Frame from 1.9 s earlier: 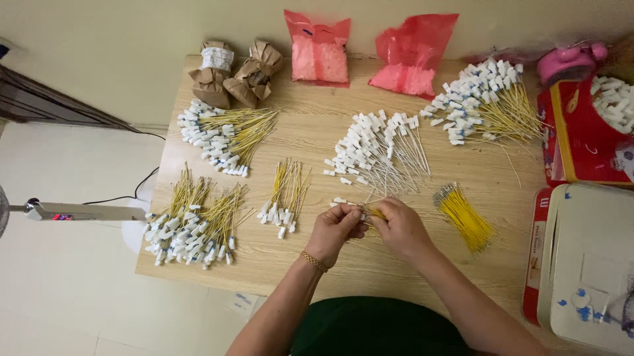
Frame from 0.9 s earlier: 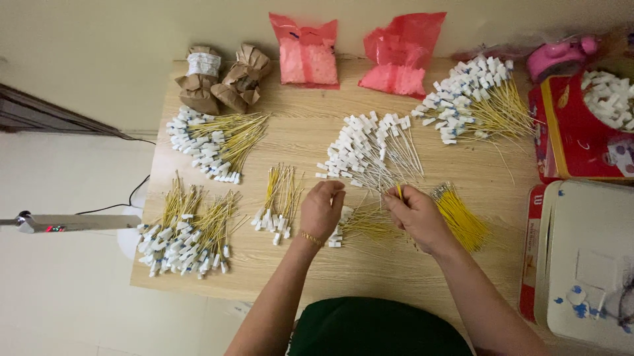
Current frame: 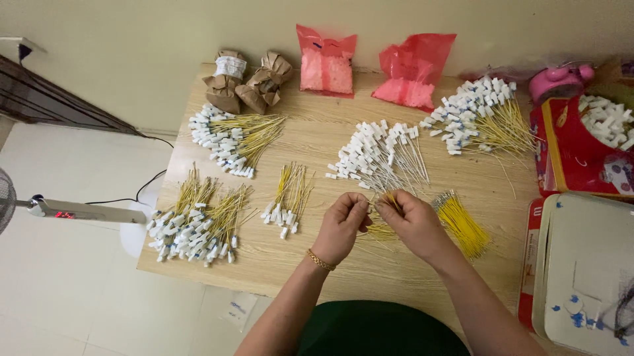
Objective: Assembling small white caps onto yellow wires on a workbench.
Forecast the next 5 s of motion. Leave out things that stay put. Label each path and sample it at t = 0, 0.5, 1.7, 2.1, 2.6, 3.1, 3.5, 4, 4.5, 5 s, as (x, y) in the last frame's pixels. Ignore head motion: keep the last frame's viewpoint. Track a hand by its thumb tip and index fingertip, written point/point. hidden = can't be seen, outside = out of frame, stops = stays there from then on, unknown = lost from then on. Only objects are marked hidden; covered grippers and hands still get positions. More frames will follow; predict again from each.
small bunch of yellow wires: (391, 201) (392, 200) (395, 206) (395, 202) (384, 208) (424, 195) (420, 199) (414, 201) (395, 203) (396, 203)
white cap with wire: (371, 202) (373, 203) (370, 202) (370, 205) (369, 211) (355, 216) hidden hidden hidden hidden
white cap with wire: (364, 185) (364, 185) (364, 185) (364, 185) (364, 185) (364, 185) (363, 191) (366, 190) (369, 200) (365, 203)
left hand: (364, 203)/(368, 205) (368, 203)/(370, 205) (360, 200)/(361, 195) (362, 202)/(363, 198) (365, 211)/(365, 206) (357, 220)/(358, 215) (363, 197)/(361, 190) (368, 200)/(367, 192) (360, 205)/(363, 197) (362, 208)/(363, 195)
right hand: (382, 208)/(379, 210) (382, 204)/(383, 212) (384, 212)/(387, 211) (388, 211)/(390, 214) (380, 217)/(385, 220) (413, 198)/(408, 198) (409, 202)/(409, 201) (399, 207)/(398, 202) (385, 211)/(384, 206) (388, 211)/(387, 208)

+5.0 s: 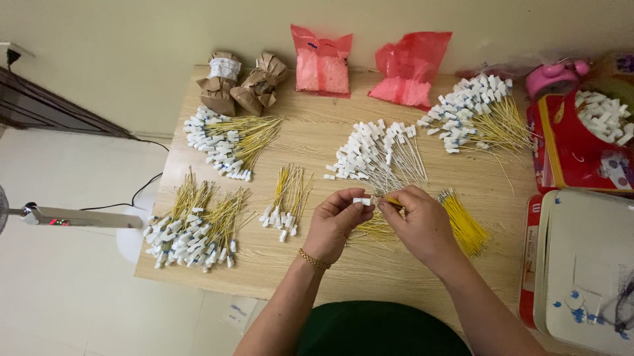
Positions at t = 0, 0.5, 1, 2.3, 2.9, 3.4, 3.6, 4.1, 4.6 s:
small bunch of yellow wires: (393, 201) (394, 196) (381, 204) (417, 193) (407, 191) (396, 198) (394, 202) (389, 201) (388, 210)
white cap with wire: hidden hidden hidden (355, 176) (368, 182) (363, 196) (365, 198) (367, 203) (358, 209)
left hand: (360, 206)/(361, 193) (360, 208)/(362, 195) (363, 212)/(364, 202) (364, 186)/(363, 182) (369, 188)/(372, 180) (356, 194)/(361, 187) (357, 197)/(362, 191) (358, 200)/(362, 196) (360, 218)/(361, 213)
right hand: (385, 209)/(385, 205) (386, 208)/(387, 208) (378, 211)/(379, 207) (403, 198)/(400, 194) (391, 195)/(394, 193) (384, 201)/(387, 200) (382, 205)/(383, 201) (382, 208)/(382, 206) (379, 215)/(384, 220)

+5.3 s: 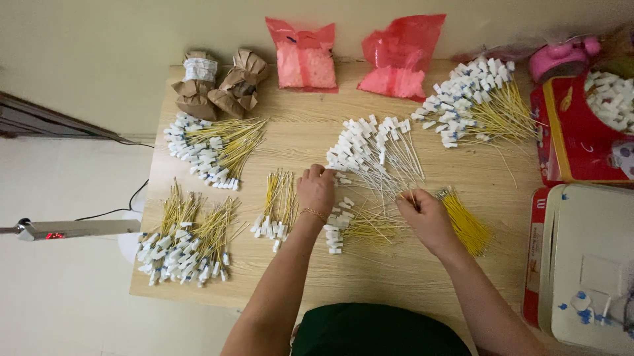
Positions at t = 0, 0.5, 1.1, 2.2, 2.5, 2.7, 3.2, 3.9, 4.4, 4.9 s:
small bunch of yellow wires: (413, 201) (405, 196) (406, 200) (401, 196) (385, 193) stops
white cap with wire: hidden hidden (335, 164) (331, 162) (353, 192) (355, 194) (354, 197) (359, 201) (355, 200) (359, 197)
left hand: (332, 181)/(335, 174) (336, 179)/(335, 178) (332, 175)/(341, 172) (333, 161)/(331, 163) (349, 195)/(357, 184) (349, 196)/(353, 184) (347, 197)/(352, 186) (351, 201)/(356, 193) (349, 197)/(354, 187) (351, 194)/(355, 184)
right hand: (401, 206)/(400, 202) (395, 200)/(390, 202) (393, 206)/(390, 205) (386, 198)/(383, 198) (372, 198)/(375, 194) (371, 203)/(374, 200) (374, 203)/(376, 201) (377, 206)/(379, 205) stops

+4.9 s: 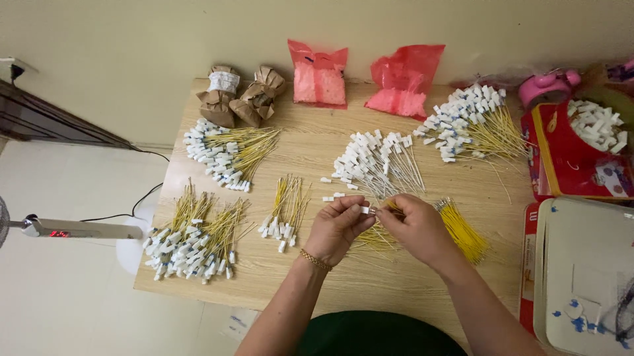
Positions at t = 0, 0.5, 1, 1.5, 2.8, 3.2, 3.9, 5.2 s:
small bunch of yellow wires: (393, 209) (392, 211) (390, 210) (381, 210) (397, 208) (386, 213) (394, 214) (389, 219)
white cap with wire: (339, 195) (339, 195) (339, 195) (339, 195) (337, 190) (366, 210) (360, 213) (367, 218)
left hand: (357, 208)/(361, 199) (355, 207)/(357, 198) (360, 211)/(361, 204) (357, 212)/(358, 206) (336, 200)/(337, 190) (363, 211)/(366, 206) (354, 210)/(357, 203) (358, 212)/(362, 212)
right hand: (381, 220)/(382, 221) (381, 220)/(383, 221) (381, 219)/(380, 219) (374, 218)/(376, 219) (384, 213)/(384, 206) (372, 219)/(371, 213) (380, 221)/(380, 215) (378, 223)/(378, 220)

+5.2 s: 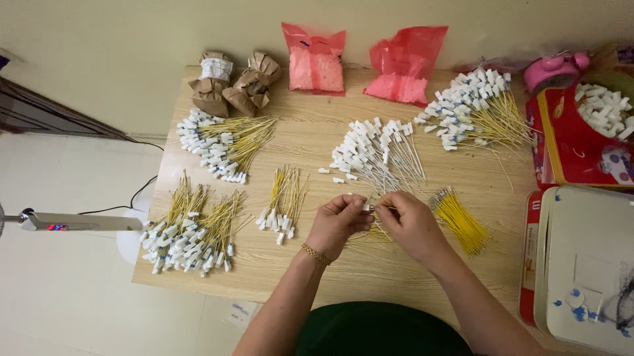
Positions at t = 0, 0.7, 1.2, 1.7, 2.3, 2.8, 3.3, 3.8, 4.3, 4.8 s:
small bunch of yellow wires: (389, 208) (406, 204) (405, 203) (387, 212) (388, 214) (386, 209) (378, 212) hidden hidden hidden
white cap with wire: (367, 207) (346, 204) hidden hidden hidden hidden hidden hidden hidden hidden
white cap with wire: (339, 180) (339, 180) (337, 182) (358, 202) (353, 209) (357, 208) (362, 211) hidden hidden hidden
white cap with wire: (352, 177) (352, 177) (352, 177) (352, 177) (352, 177) (352, 177) (352, 177) (352, 177) (356, 178) (357, 196)
left hand: (358, 200)/(362, 200) (345, 210)/(345, 209) (337, 192)/(336, 187) (355, 209)/(356, 200) (348, 204)/(354, 202) (350, 204)/(356, 201) (355, 209)/(358, 207) (347, 200)/(346, 195) (353, 191)/(353, 184) (352, 202)/(355, 193)
right hand: (379, 211)/(378, 208) (396, 206)/(391, 206) (391, 205)/(387, 199) (375, 212)/(371, 207) (373, 215)/(374, 214) (378, 212)/(375, 206) (371, 216)/(370, 213) (405, 200)/(405, 199) (398, 208)/(396, 203) (377, 208)/(377, 204)

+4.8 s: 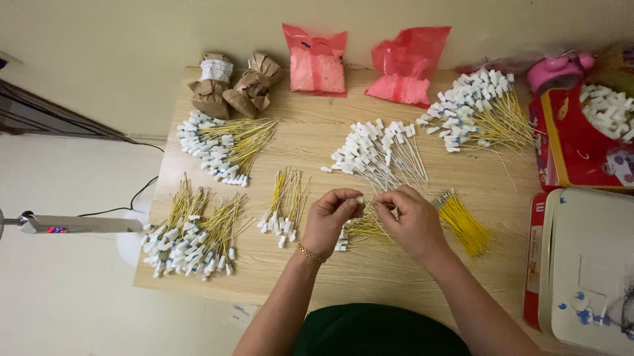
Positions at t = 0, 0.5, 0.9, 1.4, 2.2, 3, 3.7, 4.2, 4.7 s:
white cap with wire: (360, 200) (355, 211) (361, 215) (365, 215) hidden hidden hidden hidden hidden
small pile of capped yellow and white wires: (359, 226) (359, 226) (359, 226) (359, 226) (359, 226) (365, 230) (306, 211) (299, 217) (299, 217)
left hand: (353, 202)/(356, 193) (349, 205)/(353, 197) (353, 202)/(360, 202) (355, 203)/(358, 205) (356, 214)/(357, 202) (356, 243)/(362, 220) (305, 226)/(303, 209) (334, 187)/(328, 167) (342, 178)/(340, 171)
right hand: (379, 209)/(379, 205) (378, 212)/(380, 211) (379, 214)/(382, 215) (378, 217)/(377, 214) (452, 216)/(454, 210) (421, 222)/(423, 215) (407, 220)/(394, 206) (450, 211)/(463, 192) (472, 223)/(482, 205)

